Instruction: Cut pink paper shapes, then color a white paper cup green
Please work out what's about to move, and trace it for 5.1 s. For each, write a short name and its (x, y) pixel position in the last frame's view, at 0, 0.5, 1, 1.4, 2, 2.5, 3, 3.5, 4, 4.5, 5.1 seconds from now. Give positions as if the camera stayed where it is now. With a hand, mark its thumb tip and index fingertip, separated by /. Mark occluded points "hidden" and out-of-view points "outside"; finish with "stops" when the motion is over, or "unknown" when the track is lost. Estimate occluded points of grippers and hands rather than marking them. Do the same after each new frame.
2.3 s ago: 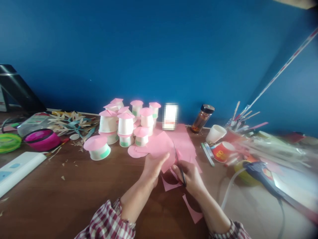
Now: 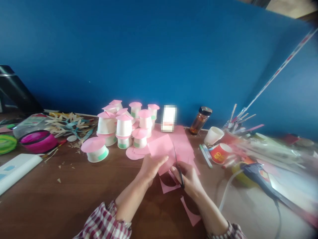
pink paper piece: (161, 149) (162, 150) (162, 149) (162, 150) (162, 150) (162, 149) (169, 145) (161, 149) stops
left hand: (169, 156)/(167, 155) (169, 155)/(167, 155) (170, 155)/(167, 157) (169, 155)/(166, 155) (166, 155)/(166, 155) (163, 152)/(162, 153) (178, 161)/(178, 164) (169, 155)/(167, 159) (171, 156)/(168, 161) unknown
right hand: (170, 169)/(174, 174) (171, 170)/(176, 175) (171, 169)/(176, 175) (171, 170)/(176, 175) (170, 171)/(173, 174) (170, 169)/(175, 175) (171, 164)/(172, 171) (165, 168)/(168, 172) stops

